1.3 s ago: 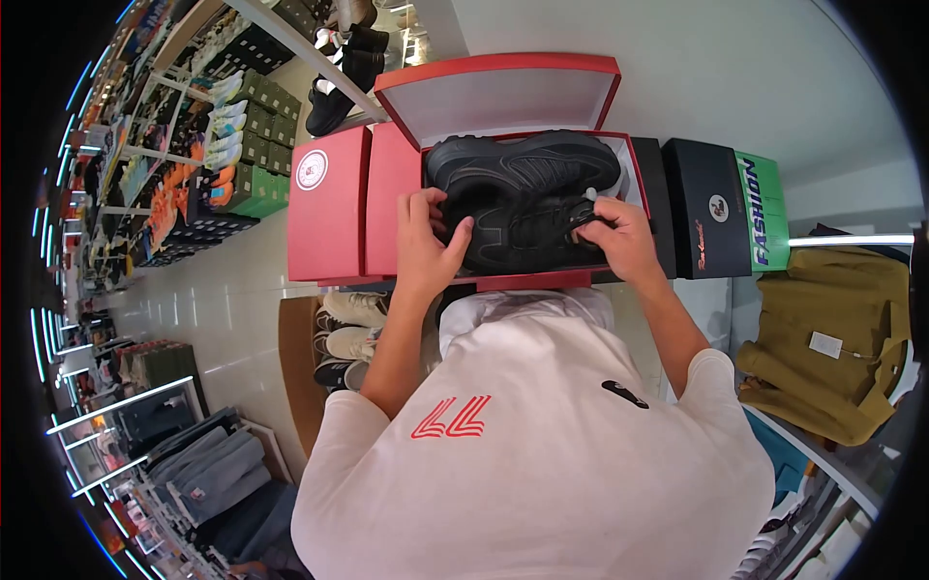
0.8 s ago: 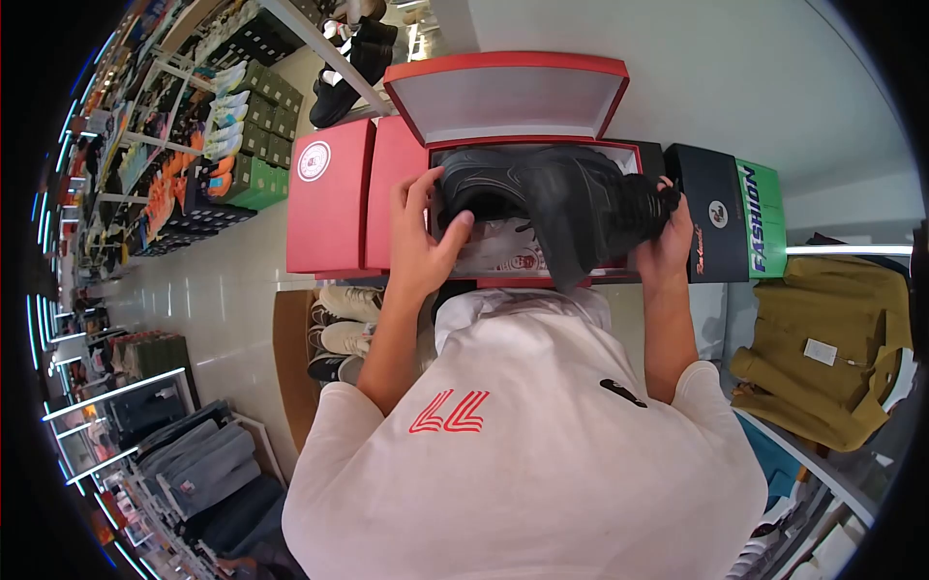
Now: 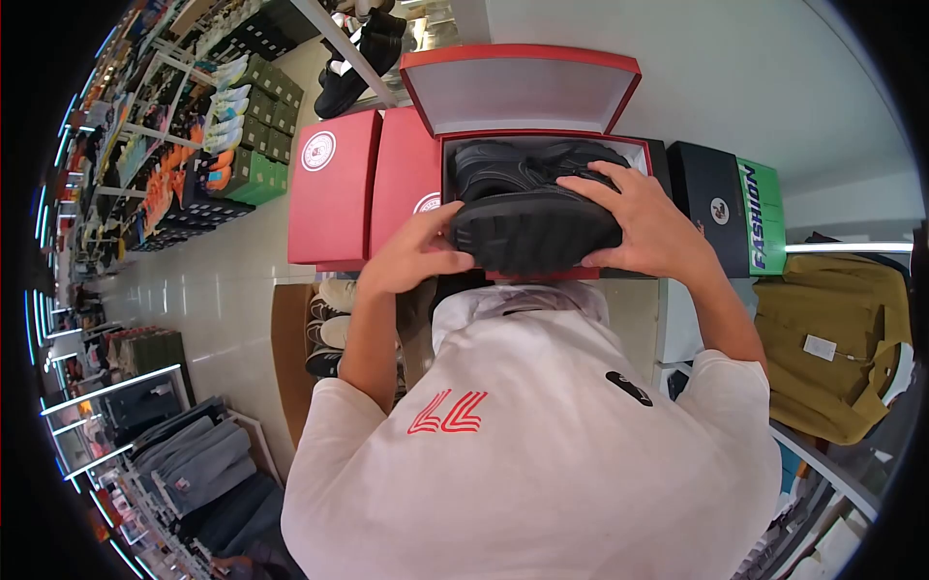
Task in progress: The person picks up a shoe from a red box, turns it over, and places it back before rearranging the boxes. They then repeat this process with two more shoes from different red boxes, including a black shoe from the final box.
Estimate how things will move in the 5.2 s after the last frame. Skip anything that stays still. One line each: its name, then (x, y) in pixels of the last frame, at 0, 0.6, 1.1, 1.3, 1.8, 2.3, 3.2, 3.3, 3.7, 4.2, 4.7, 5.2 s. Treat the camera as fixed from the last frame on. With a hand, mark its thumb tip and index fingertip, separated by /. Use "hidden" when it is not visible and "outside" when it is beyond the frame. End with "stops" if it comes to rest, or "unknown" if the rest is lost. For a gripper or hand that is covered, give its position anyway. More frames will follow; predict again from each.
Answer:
black sneaker: (534, 232) (534, 234) (531, 235) (524, 236) (525, 243) (555, 236) (564, 232) (564, 232) hidden hidden hidden hidden
black sneaker: (530, 165) (542, 172) (553, 162) (550, 164) (548, 170) (547, 158) (547, 158) (547, 158) hidden hidden hidden hidden
left hand: (478, 251)/(486, 207) (497, 199)/(495, 173) (502, 180)/(514, 143) (497, 178)/(516, 145) (497, 188)/(523, 151) (545, 241)/(540, 163) (553, 263)/(548, 177) (552, 259)/(545, 178) (405, 262)/(409, 269) (489, 288)/(464, 226) (524, 269)/(469, 228) (507, 269)/(468, 239)
right hand: (597, 262)/(568, 181) (588, 265)/(558, 201) (577, 267)/(551, 206) (570, 272)/(548, 209) (547, 256)/(543, 212) (610, 239)/(618, 210) (626, 88)/(613, 63) (651, 93)/(631, 64) (668, 245)/(658, 219) (629, 285)/(649, 241) (617, 271)/(651, 245) (619, 275)/(639, 254)

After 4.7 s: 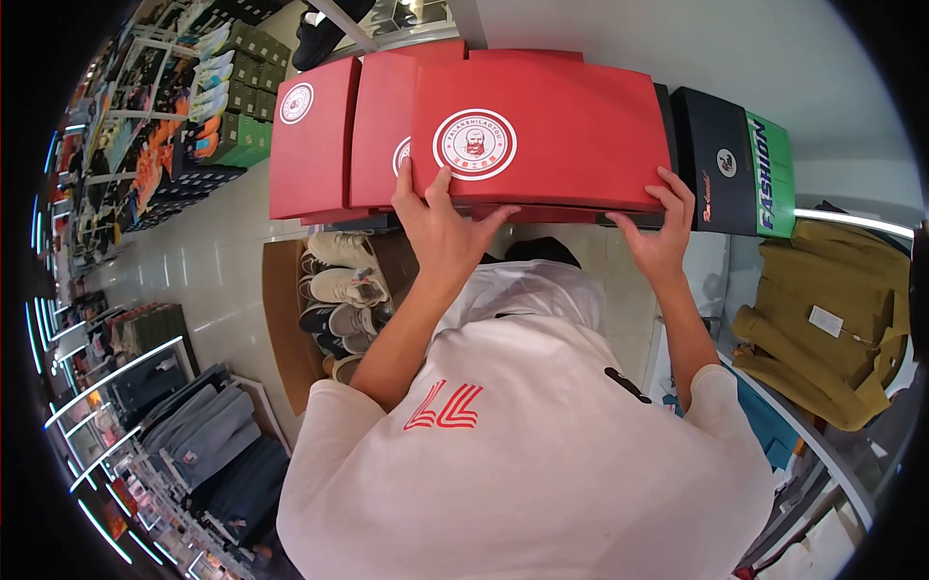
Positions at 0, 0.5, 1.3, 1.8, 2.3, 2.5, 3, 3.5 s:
red shoe box with hinged lid: (540, 138) (539, 144) (536, 131) (564, 191) (590, 211) (602, 218) (680, 197) (640, 138)
left hand: (508, 211)/(441, 165) (488, 211)/(443, 178) (434, 61)/(441, 77) (468, 230)/(474, 226) (531, 305)/(517, 301) (546, 289)/(524, 284) (631, 254)/(613, 249) (621, 204)/(610, 210)
right hand: (612, 214)/(650, 187) (615, 220)/(637, 197) (614, 95)/(642, 70) (595, 80)/(616, 83) (656, 223)/(645, 209) (644, 291)/(638, 259) (719, 260)/(711, 235) (695, 177)/(684, 168)

